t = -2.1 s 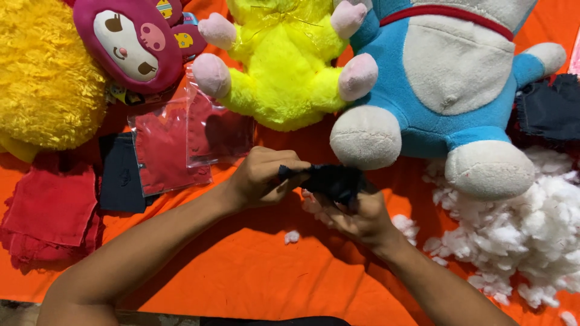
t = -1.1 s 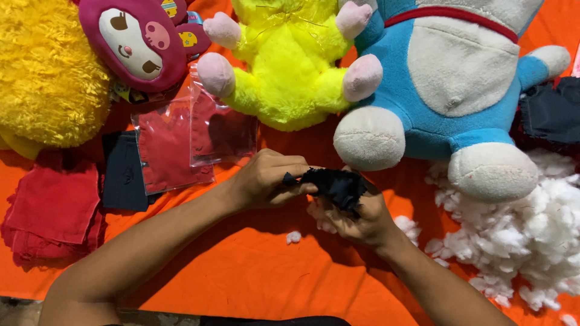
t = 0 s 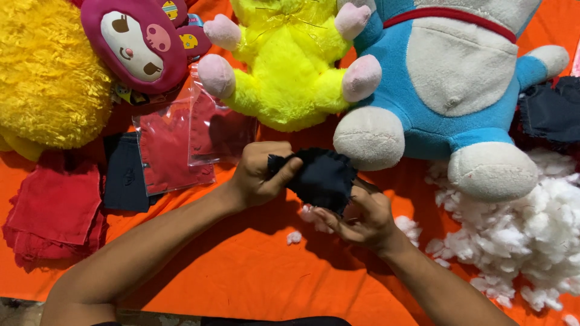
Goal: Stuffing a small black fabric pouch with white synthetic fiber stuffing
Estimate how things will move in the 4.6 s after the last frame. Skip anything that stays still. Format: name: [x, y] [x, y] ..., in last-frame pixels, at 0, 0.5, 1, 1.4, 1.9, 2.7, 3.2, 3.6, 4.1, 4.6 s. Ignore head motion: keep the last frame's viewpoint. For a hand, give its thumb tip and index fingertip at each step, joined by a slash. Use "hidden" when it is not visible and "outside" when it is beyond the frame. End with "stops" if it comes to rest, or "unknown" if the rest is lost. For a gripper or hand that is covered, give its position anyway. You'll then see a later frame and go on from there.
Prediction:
small black fabric pouch: [320, 179] [332, 212] [341, 215] [342, 213] [332, 196] [311, 160] [309, 161] [311, 166] [311, 170] [316, 181]
left hand: [299, 158]/[294, 178] [307, 175]/[306, 188] [317, 196]/[334, 210] [324, 198]/[339, 216] [309, 178]/[320, 179] [286, 135]/[304, 131] [314, 176]/[310, 139] [315, 183]/[315, 147] [316, 184]/[322, 153] [316, 195]/[328, 171]
right hand: [332, 207]/[334, 197] [363, 196]/[363, 198] [357, 192]/[362, 192] [354, 191]/[364, 186] [363, 187]/[367, 185] [344, 184]/[354, 183] [339, 185]/[348, 185] [338, 184]/[353, 179] [335, 187]/[353, 176] [336, 186]/[338, 176]

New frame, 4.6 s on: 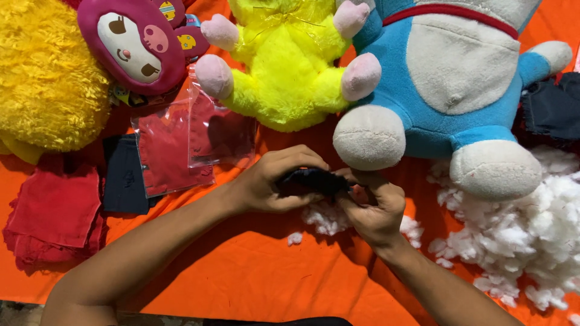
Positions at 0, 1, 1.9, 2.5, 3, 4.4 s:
small black fabric pouch: [316, 181] [338, 197] [341, 205] [337, 207] [318, 170] [320, 169]
left hand: [317, 196]/[329, 170] [323, 180]/[324, 177] [326, 200]/[331, 188] [322, 203]/[321, 195] [300, 155]/[301, 149] [305, 159]/[303, 152]
right hand: [337, 186]/[339, 176] [335, 192]/[339, 182] [327, 206]/[336, 191] [333, 195]/[337, 191] [351, 183]/[360, 179] [336, 187]/[351, 188]

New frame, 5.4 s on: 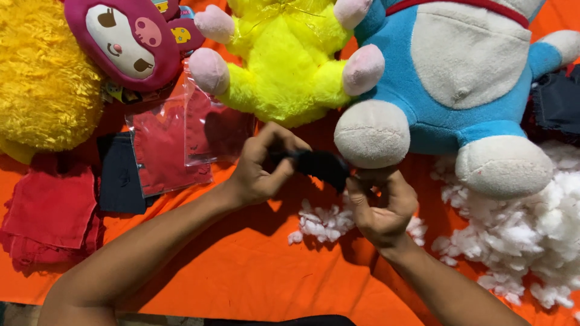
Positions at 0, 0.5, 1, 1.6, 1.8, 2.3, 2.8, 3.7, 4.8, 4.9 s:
small black fabric pouch: [319, 167] [300, 156] [299, 161] [306, 168] [310, 171] [313, 159] [317, 160] [318, 160] [322, 173] [322, 174]
left hand: [297, 159]/[293, 153] [276, 151]/[286, 140] [278, 148]/[286, 145] [288, 153]/[297, 150] [293, 155]/[301, 150] [320, 202]/[319, 190] [325, 191]/[321, 183] [319, 185]/[319, 185] [316, 192]/[321, 190] [315, 194]/[319, 190]
right hand: [352, 181]/[362, 177] [323, 191]/[332, 196] [352, 207]/[353, 213] [361, 178]/[346, 175] [332, 195]/[330, 193] [329, 188]/[336, 201] [329, 189]/[334, 201] [366, 201]/[349, 186] [329, 201]/[322, 198] [327, 201]/[320, 201]

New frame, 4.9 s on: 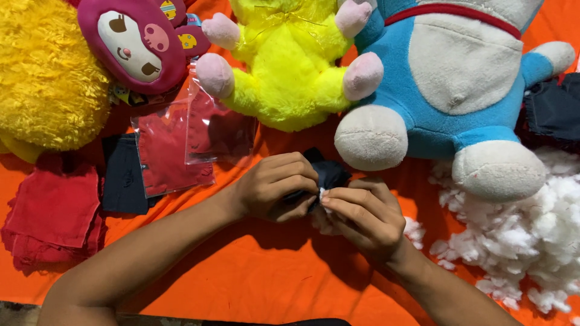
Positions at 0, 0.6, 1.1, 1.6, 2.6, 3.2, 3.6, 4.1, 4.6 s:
small black fabric pouch: [324, 175] [315, 179] [318, 176] [318, 172] [323, 178] [321, 180] [319, 191] [314, 191] [309, 194]
white stuffing tuft: [324, 197] [333, 212] [331, 203] [328, 200] [336, 191] [328, 201] [334, 209] [340, 202] [332, 196]
left hand: [317, 194]/[321, 190] [312, 191]/[316, 189] [314, 189]/[324, 186] [312, 191]/[322, 190] [320, 189]/[324, 183] [322, 192]/[325, 186] [317, 197]/[329, 183] [308, 194]/[326, 178] [314, 196]/[323, 187]
right hand: [328, 202]/[321, 201] [326, 197]/[319, 198] [330, 199]/[321, 186] [327, 197]/[324, 187] [343, 194]/[343, 188] [335, 200]/[330, 200] [332, 208]/[336, 201] [337, 198]/[340, 191] [333, 193]/[336, 179]

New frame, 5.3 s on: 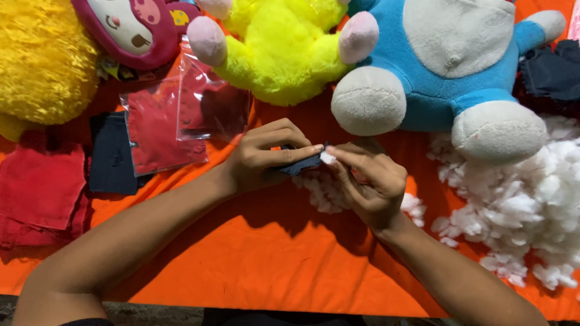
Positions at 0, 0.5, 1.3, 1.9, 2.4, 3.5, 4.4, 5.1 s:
small black fabric pouch: [301, 162] [296, 153] [299, 162] [304, 161] [298, 161] [317, 153] stops
left hand: [308, 166]/[321, 152] [299, 158]/[316, 139] [300, 162]/[318, 145] [316, 158]/[320, 146] [310, 161]/[318, 147] [307, 150]/[306, 119] [309, 148]/[307, 123] [309, 150]/[305, 132]
right hand: [333, 158]/[329, 149] [326, 149]/[319, 145] [319, 175]/[322, 161] [328, 172]/[319, 172] [326, 168]/[324, 156] [315, 172]/[316, 166] [314, 180]/[314, 186] [323, 183]/[327, 176]

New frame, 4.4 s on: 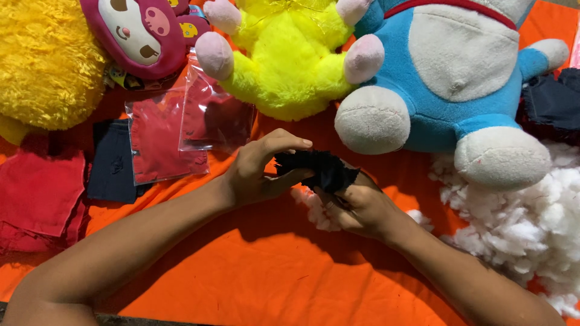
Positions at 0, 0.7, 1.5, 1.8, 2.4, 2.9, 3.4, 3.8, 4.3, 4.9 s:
small black fabric pouch: [321, 169] [323, 171] [319, 173] [317, 176] [320, 177] [322, 179] [319, 177] [307, 161] [287, 120] [287, 140]
left hand: [311, 165]/[311, 141] [311, 168]/[308, 150] [312, 168]/[306, 150] [311, 171]/[310, 154] [311, 172]/[312, 154] [311, 170]/[313, 158] [310, 169]/[312, 155] [294, 150]/[295, 136] [272, 180]/[260, 90] [283, 143]/[276, 130]
right hand: [315, 197]/[315, 203] [324, 199]/[328, 193] [321, 193]/[333, 200] [316, 201]/[319, 192] [313, 191]/[316, 193] [319, 194]/[323, 192] [323, 191]/[318, 182] [316, 201]/[323, 170] [313, 195]/[310, 187] [333, 174]/[324, 169]

